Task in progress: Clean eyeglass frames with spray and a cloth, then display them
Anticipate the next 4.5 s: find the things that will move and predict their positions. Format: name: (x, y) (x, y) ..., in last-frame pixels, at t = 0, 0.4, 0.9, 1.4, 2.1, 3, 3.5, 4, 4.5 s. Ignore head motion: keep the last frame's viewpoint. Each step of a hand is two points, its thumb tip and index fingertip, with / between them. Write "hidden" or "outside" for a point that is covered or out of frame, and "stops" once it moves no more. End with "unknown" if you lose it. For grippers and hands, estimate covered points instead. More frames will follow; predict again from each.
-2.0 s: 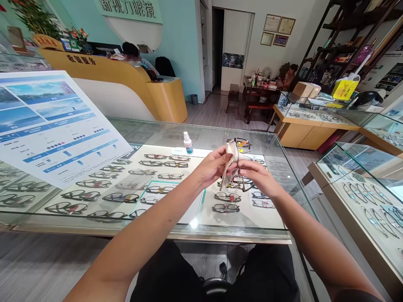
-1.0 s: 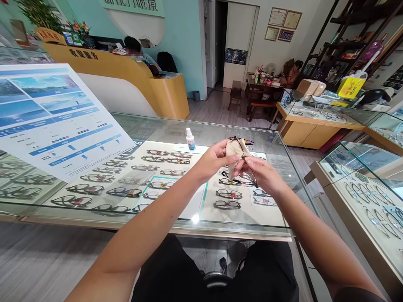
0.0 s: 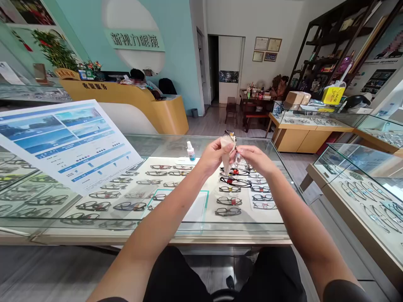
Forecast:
beige cleaning cloth: (227, 152) (225, 155) (224, 159) (226, 155) (227, 154) (221, 159) (224, 156) (231, 165) (232, 167)
left hand: (236, 145)/(230, 149) (236, 151)/(228, 151) (230, 145)/(226, 152) (231, 151)/(227, 147) (226, 144)/(224, 147) (229, 146)/(223, 153) (221, 139)/(227, 149) (230, 147)/(234, 154) (235, 151)/(239, 154)
right hand: (236, 150)/(230, 160) (235, 155)/(229, 165) (232, 157)/(229, 168) (234, 153)/(229, 164) (230, 156)/(226, 167) (230, 156)/(226, 169) (230, 155)/(226, 167) (244, 144)/(235, 150) (240, 146)/(231, 150)

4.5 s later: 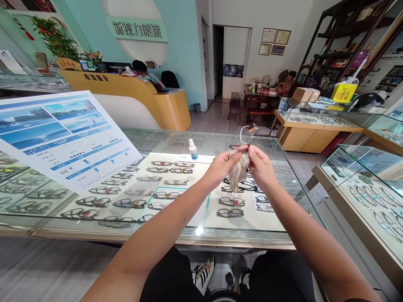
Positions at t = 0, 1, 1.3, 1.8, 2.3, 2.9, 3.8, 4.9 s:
beige cleaning cloth: (238, 170) (242, 161) (241, 164) (241, 164) (238, 174) (235, 170) (238, 171) (228, 165)
thin-rimmed glasses with yellow tag: (246, 145) (250, 144) (251, 143) (247, 145) (245, 146) (244, 147) (246, 146) (271, 155)
left hand: (243, 153)/(246, 155) (251, 165)/(250, 158) (249, 161)/(250, 155) (252, 165)/(249, 158) (243, 153)/(240, 164) (243, 152)/(242, 158) (244, 156)/(245, 161) (227, 141)/(228, 148)
right hand: (248, 147)/(238, 151) (252, 144)/(242, 149) (253, 144)/(245, 149) (250, 146)/(241, 150) (245, 149)/(236, 152) (243, 151)/(232, 156) (247, 149)/(237, 151) (264, 161)/(265, 166)

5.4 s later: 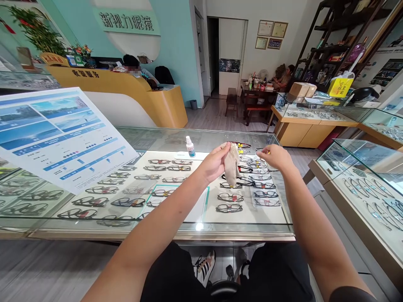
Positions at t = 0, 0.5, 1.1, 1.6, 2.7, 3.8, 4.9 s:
beige cleaning cloth: (231, 164) (243, 155) (236, 153) (236, 153) (230, 170) (181, 191) (164, 189)
thin-rimmed glasses with yellow tag: (263, 152) hidden hidden hidden hidden (263, 156) (240, 152)
left hand: (233, 141)/(232, 148) (234, 142)/(241, 149) (232, 142)/(230, 154) (232, 141)/(229, 153) (243, 152)/(229, 163) (188, 172)/(184, 171) (242, 165)/(232, 137)
right hand: (255, 155)/(259, 158) (243, 146)/(246, 153) (246, 142)/(249, 148) (245, 143)/(248, 149) (237, 154)/(240, 153) (261, 162)/(263, 161) (249, 158)/(251, 161)

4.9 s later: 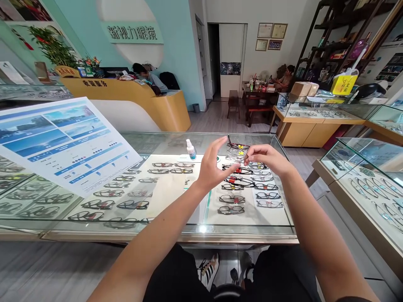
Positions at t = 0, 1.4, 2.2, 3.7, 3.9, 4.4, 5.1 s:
thin-rimmed glasses with yellow tag: (238, 153) (223, 140) (226, 138) (248, 93) (247, 92) (243, 84) (241, 88)
left hand: (241, 166)/(229, 139) (221, 149)/(199, 132) (219, 143)/(203, 131) (239, 111)/(220, 87) (238, 111)/(218, 83) (232, 101)/(210, 75) (236, 105)/(209, 74)
right hand: (247, 159)/(249, 161) (242, 148)/(246, 132) (242, 146)/(248, 132) (268, 108)/(269, 102) (265, 110)/(268, 103) (261, 95)/(271, 79) (256, 101)/(266, 84)

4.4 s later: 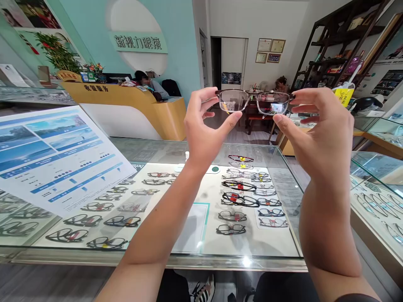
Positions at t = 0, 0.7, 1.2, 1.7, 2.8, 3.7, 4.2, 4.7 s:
thin-rimmed glasses with yellow tag: (254, 102) (252, 106) (243, 106) (243, 108) (251, 109) (252, 111) (263, 133) (251, 170)
left hand: (240, 119)/(217, 91) (245, 124)/(216, 90) (238, 120)/(209, 92) (236, 123)/(211, 94) (241, 124)/(217, 97) (245, 124)/(218, 92) (263, 145)/(244, 100) (252, 173)/(243, 146)
right hand: (274, 115)/(286, 98) (267, 120)/(279, 102) (272, 112)/(277, 100) (283, 104)/(279, 107) (291, 104)/(287, 102) (291, 111)/(281, 100) (270, 134)/(265, 136) (257, 173)/(253, 172)

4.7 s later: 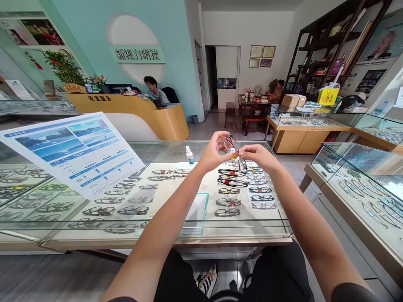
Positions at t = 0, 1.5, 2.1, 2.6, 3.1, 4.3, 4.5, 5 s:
thin-rimmed glasses with yellow tag: (234, 152) (234, 180) stops
black glasses with red tag: (233, 182) (233, 182) (233, 182) (233, 182) (235, 169) (226, 151) stops
left hand: (235, 154)/(228, 135) (229, 191)/(229, 194) (232, 180)/(231, 182) (234, 183)/(232, 185) (233, 173)/(233, 173) (231, 156)/(229, 156) stops
right hand: (238, 153)/(236, 155) (249, 150)/(248, 155) (249, 151)/(247, 156) (248, 151)/(247, 156) (247, 152)/(246, 157) (234, 158)/(236, 161) (242, 152)/(243, 154) (244, 151)/(247, 148)

